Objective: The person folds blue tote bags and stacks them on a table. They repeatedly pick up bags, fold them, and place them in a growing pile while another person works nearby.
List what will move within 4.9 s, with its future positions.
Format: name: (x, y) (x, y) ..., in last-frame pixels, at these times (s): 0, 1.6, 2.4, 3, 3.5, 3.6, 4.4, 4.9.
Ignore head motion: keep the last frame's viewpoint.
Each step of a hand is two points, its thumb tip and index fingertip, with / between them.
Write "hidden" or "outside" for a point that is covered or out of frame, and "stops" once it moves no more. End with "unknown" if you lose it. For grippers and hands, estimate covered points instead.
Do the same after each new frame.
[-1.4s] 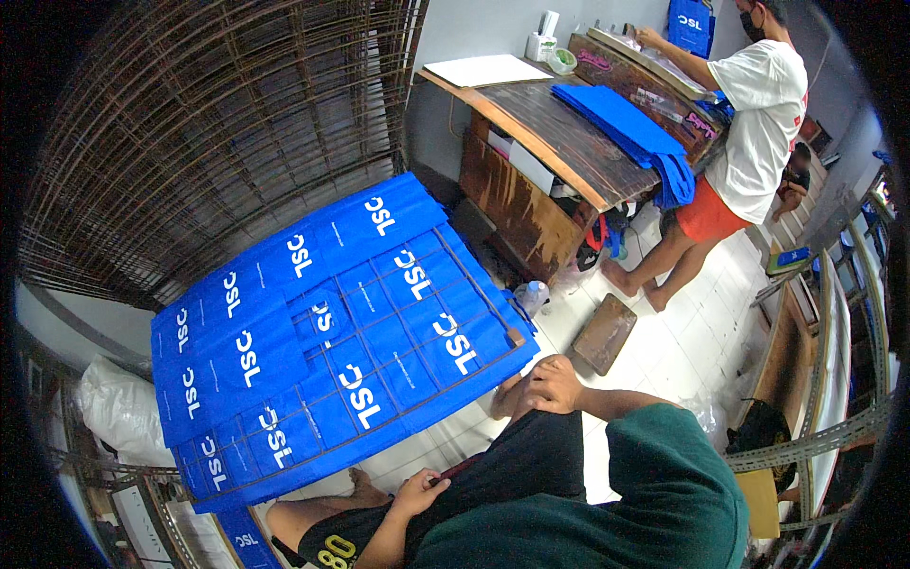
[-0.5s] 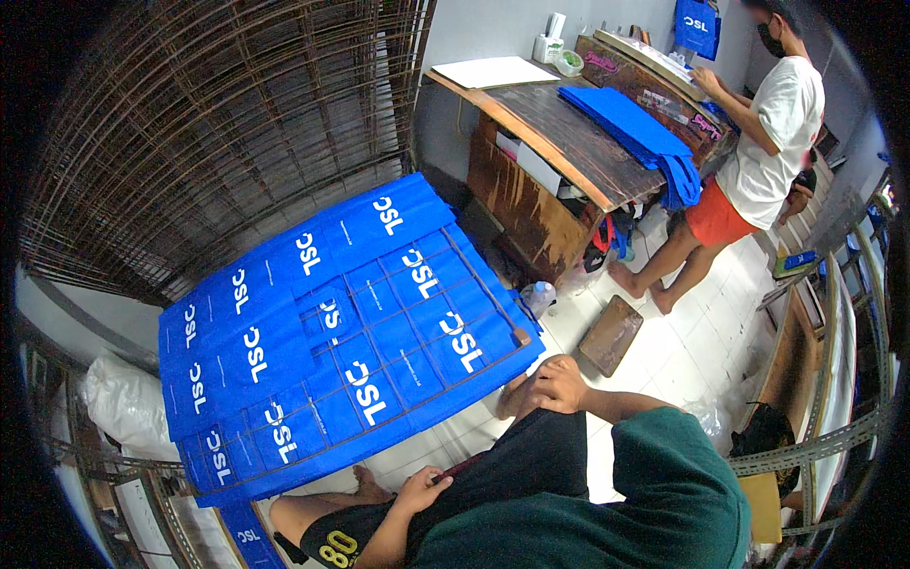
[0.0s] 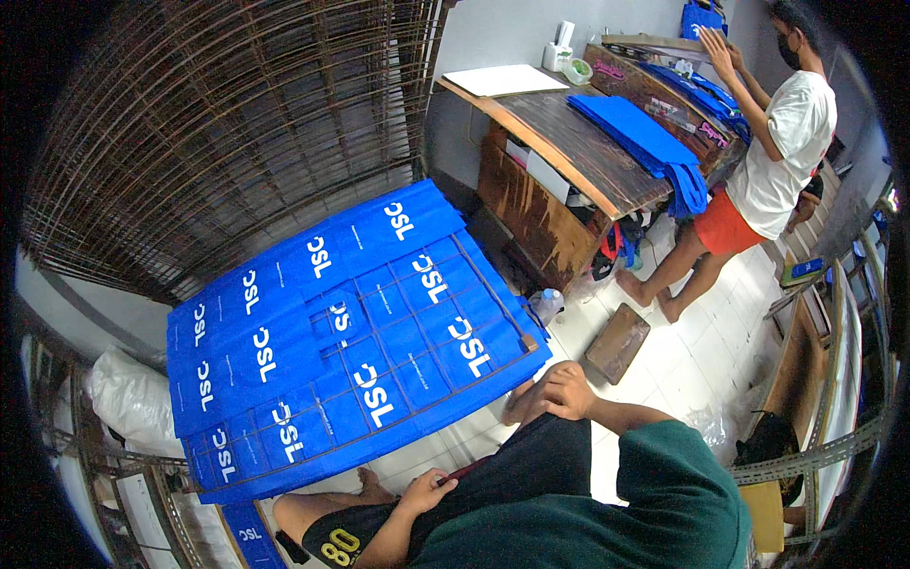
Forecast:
blue tote bag with white logo: (694, 88) (613, 130) (505, 317) (340, 313) (335, 324) stops
left hand: (457, 483)/(445, 478) (445, 476)/(434, 479) (391, 399)/(441, 387) (304, 373)/(282, 353) (304, 367)/(287, 361) (304, 370)/(289, 365) (303, 374)/(288, 370) (298, 382)/(276, 377)
right hand: (545, 407)/(545, 395) (679, 147)/(681, 149) (625, 236)/(600, 208) (460, 246)/(446, 204) (418, 312)/(424, 296) (417, 314)/(424, 296) (418, 314)/(442, 285) (424, 309)/(455, 282)

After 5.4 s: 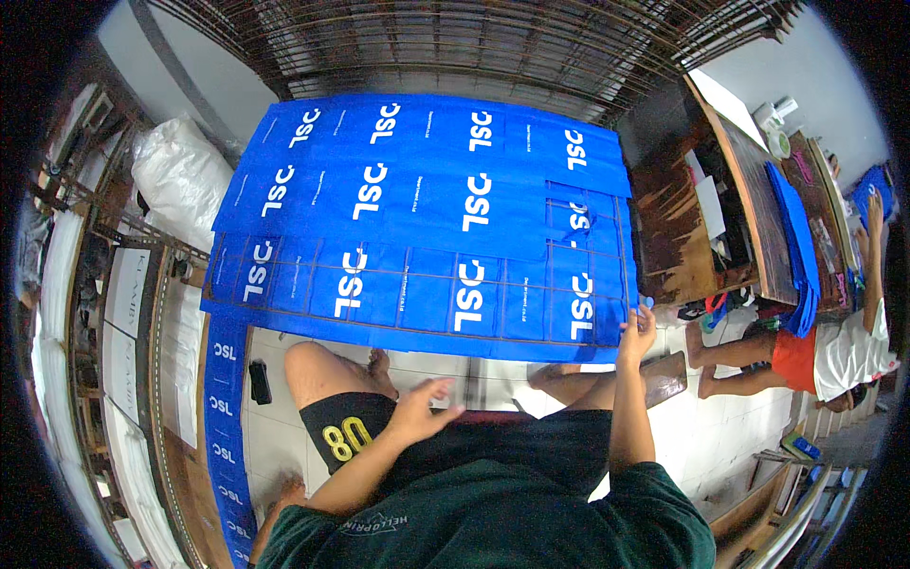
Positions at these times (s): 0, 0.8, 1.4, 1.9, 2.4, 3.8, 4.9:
blue tote bag with white logo: hidden hidden hidden hidden (861, 240) (810, 239) (641, 179)
left hand: (459, 410)/(452, 381) (459, 412)/(454, 388) (463, 435)/(451, 404) (433, 459)/(450, 396) (461, 425)/(448, 387) (466, 391)/(455, 402) (523, 233)/(498, 174)
right hand: (633, 310)/(643, 304) (635, 351)/(640, 347) (642, 346)/(646, 349) (638, 345)/(642, 348) (646, 349)/(650, 348) (812, 263)/(810, 261) (723, 218)/(723, 184)

